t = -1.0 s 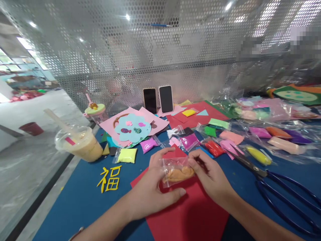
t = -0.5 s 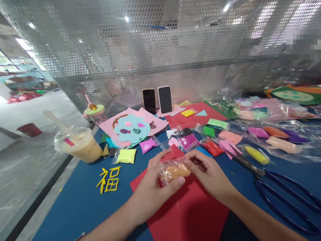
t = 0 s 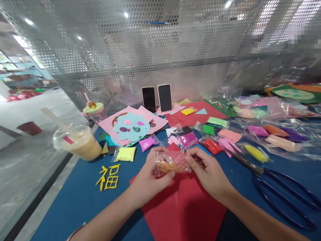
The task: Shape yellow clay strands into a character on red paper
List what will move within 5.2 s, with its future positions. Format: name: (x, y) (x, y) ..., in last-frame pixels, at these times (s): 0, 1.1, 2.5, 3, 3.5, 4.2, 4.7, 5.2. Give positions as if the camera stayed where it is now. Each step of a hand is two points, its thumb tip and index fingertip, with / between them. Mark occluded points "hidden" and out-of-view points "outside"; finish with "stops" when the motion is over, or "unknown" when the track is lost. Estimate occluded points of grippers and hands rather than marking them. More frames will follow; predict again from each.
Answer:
orange-yellow clay (main piece): (169, 167) (144, 146) hidden (189, 169) (194, 178) (181, 173) (227, 185) (215, 184)
small clear plastic bag: (174, 162) (195, 141) hidden hidden hidden hidden hidden hidden
left hand: (176, 173)/(174, 169) (153, 143)/(152, 141) (224, 173)/(196, 134) (179, 142)/(171, 125) (205, 175)/(214, 173) (175, 177)/(173, 171) outside outside
right hand: (186, 156)/(187, 164) (207, 132)/(205, 138) (235, 185)/(203, 141) (203, 167)/(180, 143) (205, 160)/(175, 139) (187, 175)/(184, 180) (236, 190)/(221, 183) (193, 159)/(193, 139)

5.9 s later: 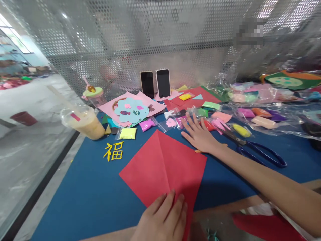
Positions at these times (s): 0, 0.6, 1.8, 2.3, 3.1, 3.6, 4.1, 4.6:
orange-yellow clay (main piece): (199, 151) hidden (207, 146) (203, 146) (221, 155) (219, 155) (217, 154) (215, 154)
red square paper: (165, 171) (165, 171) (165, 171) (165, 171) (165, 171) (177, 149) (168, 160) (160, 151)
left hand: (181, 217)/(187, 208) (185, 218)/(187, 206) (202, 149)/(201, 149) (198, 144)/(202, 140) (193, 213)/(208, 189) (138, 111)/(139, 124) (164, 145)/(166, 130) (183, 190)/(189, 171)
right hand: (183, 133)/(181, 119) (185, 145)/(184, 126) (211, 146)/(207, 146) (211, 177)/(201, 165) (215, 153)/(207, 140) unknown

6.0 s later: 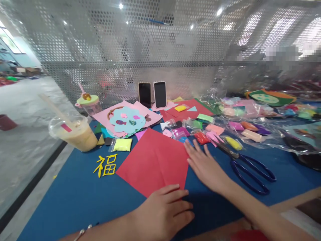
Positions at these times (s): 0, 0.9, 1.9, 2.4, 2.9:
orange-yellow clay (main piece): hidden (210, 153) (168, 190) (172, 186) (211, 158)
left hand: (188, 222)/(197, 217) (181, 197)/(196, 196) (170, 191)/(171, 187) (154, 179)/(157, 179) (158, 177)/(167, 176)
right hand: (191, 156)/(187, 141) (203, 148)/(205, 155) (166, 185)/(166, 179) (176, 185)/(176, 187) (209, 157)/(204, 149)

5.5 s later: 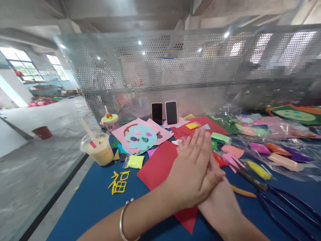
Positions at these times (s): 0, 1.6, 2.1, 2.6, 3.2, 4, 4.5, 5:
orange-yellow clay (short strand): hidden hidden (196, 173) (201, 178) (238, 210) (228, 212) (228, 213) (227, 214)
left hand: (245, 196)/(220, 141) (238, 165)/(209, 138) (191, 137)/(182, 129) (202, 145)/(190, 135) (215, 163)/(202, 148) (172, 188)/(166, 158) (171, 193)/(167, 165) (173, 198)/(169, 168)
right hand: (216, 148)/(197, 136) (227, 174)/(204, 155) (207, 160)/(191, 148) (209, 157)/(193, 145) (232, 175)/(218, 161) (214, 180)/(212, 175) stops

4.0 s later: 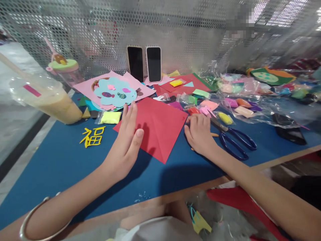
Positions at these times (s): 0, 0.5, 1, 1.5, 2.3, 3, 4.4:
orange-yellow clay (short strand): (193, 149) (192, 150) (191, 150) (191, 147) (192, 147) (199, 149) hidden
left hand: (143, 131)/(137, 103) (144, 138)/(140, 114) (146, 142)/(143, 118) (145, 141)/(142, 119) unknown
right hand: (186, 128)/(186, 125) (186, 131)/(184, 127) (185, 130)/(184, 125) (187, 125)/(185, 121) (191, 129)/(188, 125) (195, 127)/(194, 123) (189, 134)/(185, 128)

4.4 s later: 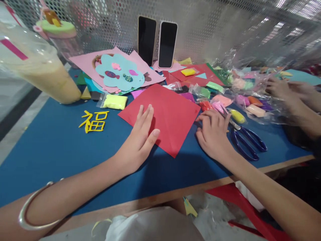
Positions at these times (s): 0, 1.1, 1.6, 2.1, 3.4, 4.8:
orange-yellow clay (short strand): hidden (206, 142) (205, 141) (211, 142) (206, 138) (192, 136)
right hand: (199, 127)/(195, 121) (209, 128)/(207, 122) (208, 126)/(205, 120) (214, 122)/(210, 115) (205, 123)/(200, 119) (194, 139)/(190, 132)

